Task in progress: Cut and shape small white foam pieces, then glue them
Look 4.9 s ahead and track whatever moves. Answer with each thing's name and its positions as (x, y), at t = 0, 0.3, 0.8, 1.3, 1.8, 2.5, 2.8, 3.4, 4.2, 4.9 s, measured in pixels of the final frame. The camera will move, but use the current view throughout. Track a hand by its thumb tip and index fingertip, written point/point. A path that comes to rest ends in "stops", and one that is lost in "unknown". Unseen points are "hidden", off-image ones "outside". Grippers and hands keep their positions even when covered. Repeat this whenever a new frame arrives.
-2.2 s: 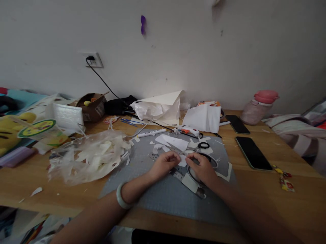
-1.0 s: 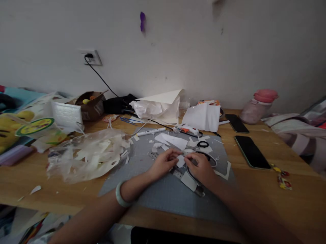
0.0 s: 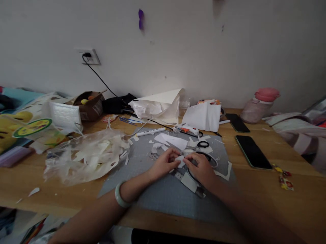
flat rounded white foam square: (180, 162) (180, 161) (180, 161) (180, 160) (181, 160) (193, 149) (190, 153) (181, 157) (178, 161) (176, 158)
small white foam strip piece: (179, 158) (179, 158) hidden hidden hidden (177, 155) (175, 153) stops
left hand: (183, 162)/(179, 155) (182, 162)/(177, 155) (181, 163)/(177, 156) (181, 163)/(178, 156) (181, 162)/(177, 156) (179, 157)/(172, 154) (176, 157)/(172, 155) (173, 156)/(177, 147) (173, 156)/(176, 149) (175, 158)/(177, 146)
right hand: (184, 158)/(185, 162) (185, 157)/(184, 161) (186, 158)/(184, 160) (186, 157)/(185, 161) (187, 156)/(185, 160) (197, 149)/(196, 153) (193, 156)/(191, 159) (188, 159)/(186, 159) (182, 164)/(179, 161) (179, 169)/(176, 167)

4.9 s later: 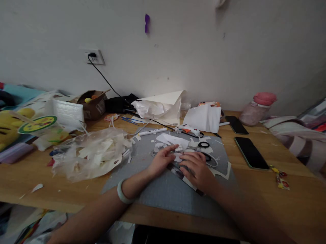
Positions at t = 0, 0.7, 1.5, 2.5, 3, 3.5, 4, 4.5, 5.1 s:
white and orange hot glue gun: (191, 131) (191, 131) (191, 131) (191, 131) (191, 131) (188, 129) (194, 123) (200, 133) (192, 133)
flat rounded white foam square: (178, 157) (183, 160) (184, 162) (168, 176) stops
small white foam strip piece: (178, 150) (183, 155) (184, 156) (186, 158) (181, 159) (175, 150) (173, 148) (167, 143) (165, 141)
left hand: (177, 158)/(178, 146) (180, 157)/(183, 159) (184, 160)/(181, 162) (173, 167)/(172, 163) (183, 161)/(178, 168) (176, 152)/(171, 159) (172, 146)/(169, 154) (166, 141)/(164, 149) (162, 139)/(162, 145)
right hand: (181, 168)/(178, 167) (188, 157)/(189, 159) (187, 157)/(185, 157) (191, 155)/(189, 159) (188, 157)/(185, 160) (190, 135)/(190, 134) (194, 128)/(197, 129) (194, 138)/(198, 136) (187, 141)/(195, 139)

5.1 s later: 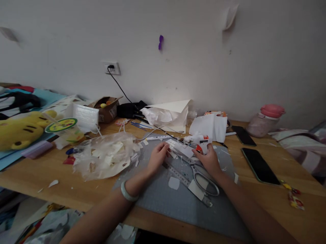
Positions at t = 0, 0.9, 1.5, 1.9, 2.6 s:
white and orange hot glue gun: (199, 141) (198, 140) (205, 141) (203, 141) (194, 143)
small white foam strip piece: (172, 147) (179, 147) (170, 146) (169, 145) (174, 149)
left hand: (169, 145)/(169, 152) (176, 148)/(179, 152) (169, 146)/(172, 151) (167, 146)/(168, 151) (169, 148)/(168, 154)

